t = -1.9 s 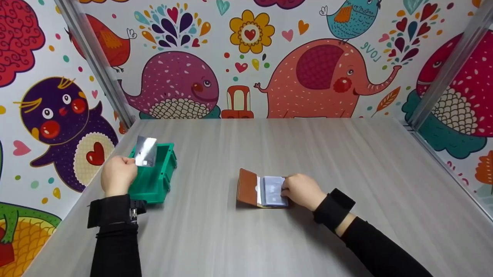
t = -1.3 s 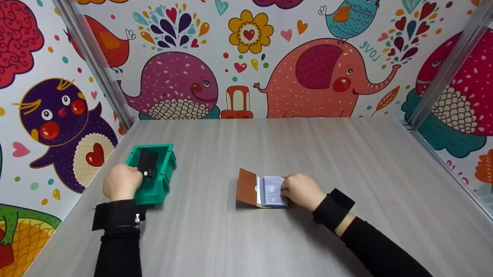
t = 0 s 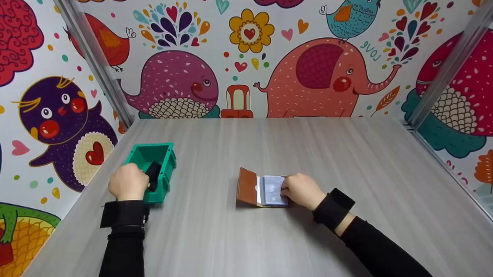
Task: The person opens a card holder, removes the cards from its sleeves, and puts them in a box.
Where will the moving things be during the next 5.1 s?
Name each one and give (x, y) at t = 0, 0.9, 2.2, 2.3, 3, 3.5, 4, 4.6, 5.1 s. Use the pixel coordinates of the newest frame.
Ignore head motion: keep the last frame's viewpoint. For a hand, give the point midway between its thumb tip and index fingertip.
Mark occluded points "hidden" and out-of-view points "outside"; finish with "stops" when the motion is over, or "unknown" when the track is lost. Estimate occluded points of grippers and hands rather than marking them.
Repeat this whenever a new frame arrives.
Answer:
left hand: (140, 180) (145, 170) (203, 170) (211, 172) (234, 184) (241, 189) (241, 194) (239, 197) (238, 199)

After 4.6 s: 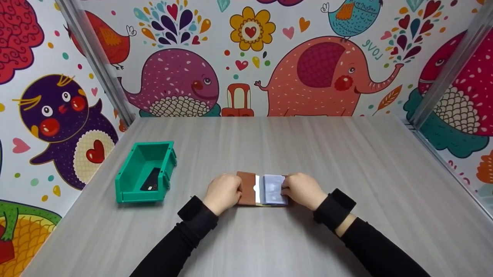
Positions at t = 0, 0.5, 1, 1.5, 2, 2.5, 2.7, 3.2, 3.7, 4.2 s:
right hand: (284, 197) (283, 196) (283, 194) (282, 187) (281, 181) (281, 182) (281, 184) (280, 186) (275, 189) (273, 190)

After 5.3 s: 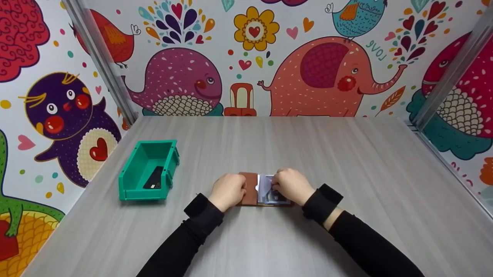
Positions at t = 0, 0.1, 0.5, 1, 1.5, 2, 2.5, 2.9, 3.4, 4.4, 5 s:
left hand: (243, 194) (245, 192) (259, 189) (267, 195) (263, 195) (259, 195) (250, 190) (243, 192) stops

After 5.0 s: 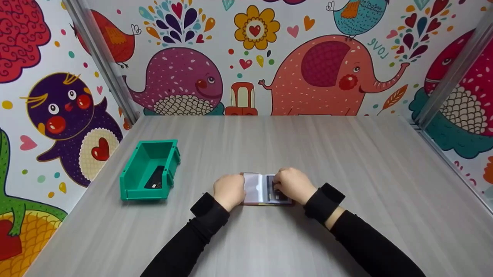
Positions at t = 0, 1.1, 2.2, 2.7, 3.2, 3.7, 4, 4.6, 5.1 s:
left hand: (241, 194) (240, 193) (241, 194) (240, 194) (247, 191) (259, 192) (260, 192) (261, 196) (265, 197)
right hand: (277, 191) (285, 184) (286, 187) stops

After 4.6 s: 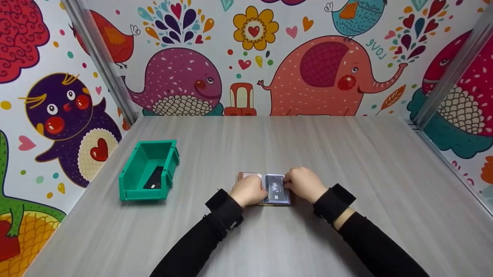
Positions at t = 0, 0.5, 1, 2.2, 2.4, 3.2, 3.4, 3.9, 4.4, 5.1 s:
black VIP card: (276, 189) (276, 189) (276, 188) (264, 187) (261, 185) (252, 179) (246, 172) (222, 157) (198, 149) (159, 150)
left hand: (260, 196) (264, 197) (265, 197) (253, 196) (250, 195) (233, 185) (229, 181) (207, 166) (183, 159) (144, 162)

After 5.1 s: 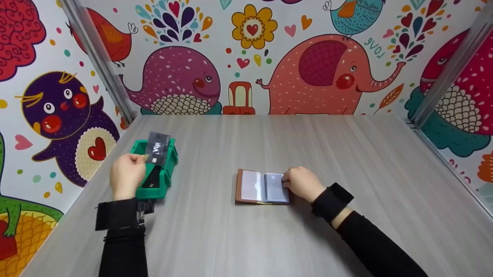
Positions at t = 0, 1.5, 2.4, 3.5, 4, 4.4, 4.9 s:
black VIP card: (157, 148) (155, 176) stops
left hand: (142, 161) (143, 183) (141, 175) (205, 166) (232, 179) (239, 190) (240, 195)

